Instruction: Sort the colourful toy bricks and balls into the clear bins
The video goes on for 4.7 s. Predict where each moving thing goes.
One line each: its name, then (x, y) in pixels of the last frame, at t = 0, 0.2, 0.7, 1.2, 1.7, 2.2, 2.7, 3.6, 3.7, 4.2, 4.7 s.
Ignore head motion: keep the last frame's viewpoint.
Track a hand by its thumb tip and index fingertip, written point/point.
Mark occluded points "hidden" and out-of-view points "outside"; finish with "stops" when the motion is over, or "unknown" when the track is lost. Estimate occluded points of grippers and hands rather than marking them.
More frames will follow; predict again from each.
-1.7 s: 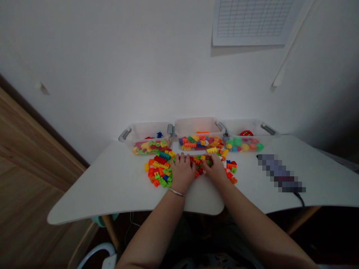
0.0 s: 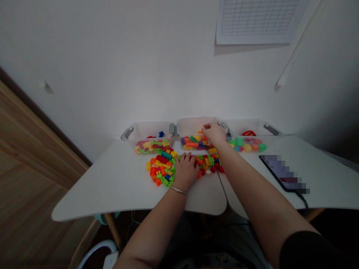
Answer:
orange toy brick: hidden hidden hidden hidden (203, 162) (219, 134) (209, 124) hidden hidden hidden hidden
right hand: (203, 129)/(204, 127) (207, 130)/(206, 127) (204, 164)/(201, 156) (203, 165)/(200, 158) (203, 165)/(201, 161) (216, 136)/(217, 131) (206, 126)/(207, 123) (207, 131)/(206, 127) (208, 136)/(206, 131) (202, 163)/(199, 156) (201, 164)/(197, 157)

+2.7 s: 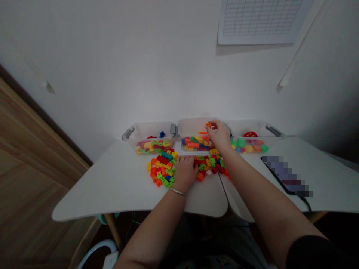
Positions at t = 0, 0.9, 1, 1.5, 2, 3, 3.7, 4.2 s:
long red toy brick: hidden hidden (199, 161) (196, 160) (200, 160) (204, 159) (212, 127) (205, 129)
right hand: (208, 127)/(209, 124) (208, 132)/(207, 128) (209, 137)/(207, 132) (203, 164)/(200, 157) (202, 165)/(198, 158) (206, 162)/(206, 159) (214, 129)/(215, 126) (207, 129)/(209, 130)

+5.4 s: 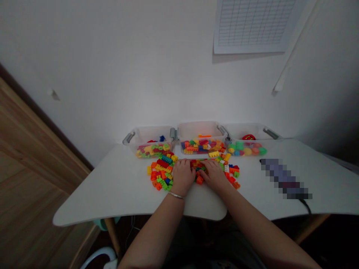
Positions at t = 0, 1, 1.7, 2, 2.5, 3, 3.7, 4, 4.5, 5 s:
small orange toy brick: hidden hidden hidden hidden (204, 163) (206, 158) (212, 126) (207, 131) hidden hidden
left hand: (191, 168)/(191, 163) (188, 166)/(191, 158) (194, 164)/(193, 156) (194, 166)/(196, 164) (196, 166)/(198, 161) (194, 167)/(195, 157) (194, 168)/(193, 159) (195, 168)/(194, 164) stops
right hand: (200, 170)/(200, 163) (198, 166)/(197, 162) (201, 166)/(197, 164) (200, 166)/(196, 165) (200, 163)/(200, 164) (203, 159)/(203, 156) (210, 128)/(209, 125) (204, 132)/(203, 130) (207, 131)/(206, 126) (201, 166)/(198, 160)

